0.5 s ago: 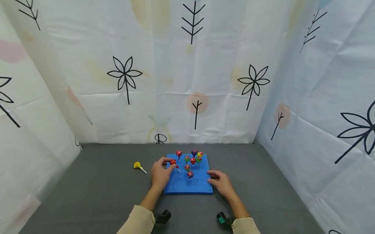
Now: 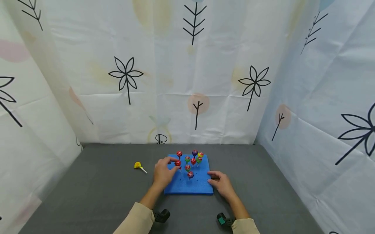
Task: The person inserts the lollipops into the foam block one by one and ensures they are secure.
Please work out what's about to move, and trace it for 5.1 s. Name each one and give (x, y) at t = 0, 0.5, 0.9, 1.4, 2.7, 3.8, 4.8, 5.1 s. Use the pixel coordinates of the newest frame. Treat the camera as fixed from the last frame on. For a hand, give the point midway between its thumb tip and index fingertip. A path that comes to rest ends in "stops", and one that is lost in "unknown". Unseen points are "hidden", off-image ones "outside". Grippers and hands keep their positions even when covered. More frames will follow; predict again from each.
left hand: (177, 164) (180, 167) (180, 168) (180, 168) (160, 161) (137, 164) stops

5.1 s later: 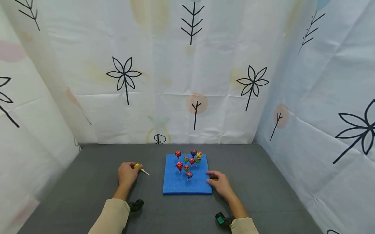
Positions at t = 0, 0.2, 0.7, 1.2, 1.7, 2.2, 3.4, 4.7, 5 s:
yellow lollipop: (138, 166) (139, 166) (145, 165) (148, 164) (150, 164) (153, 165) (164, 168) (176, 169) (177, 170)
left hand: (136, 167) (137, 166) (144, 164) (147, 164) (149, 164) (152, 164) (164, 167) (177, 169) (178, 169)

